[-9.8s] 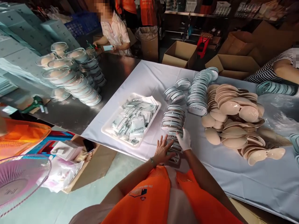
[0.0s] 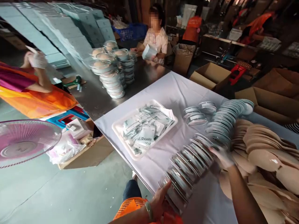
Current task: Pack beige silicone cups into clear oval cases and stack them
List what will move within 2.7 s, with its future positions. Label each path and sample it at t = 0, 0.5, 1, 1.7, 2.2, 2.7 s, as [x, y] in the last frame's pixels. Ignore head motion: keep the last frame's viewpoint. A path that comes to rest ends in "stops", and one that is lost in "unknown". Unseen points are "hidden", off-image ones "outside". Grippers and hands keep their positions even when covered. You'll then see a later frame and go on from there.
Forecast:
stack of filled clear oval cases: hidden [125, 74] [105, 83] [103, 62] [116, 78] [116, 78]
row of empty clear oval cases: [223, 123] [223, 123] [223, 123] [223, 123] [223, 123] [223, 130]

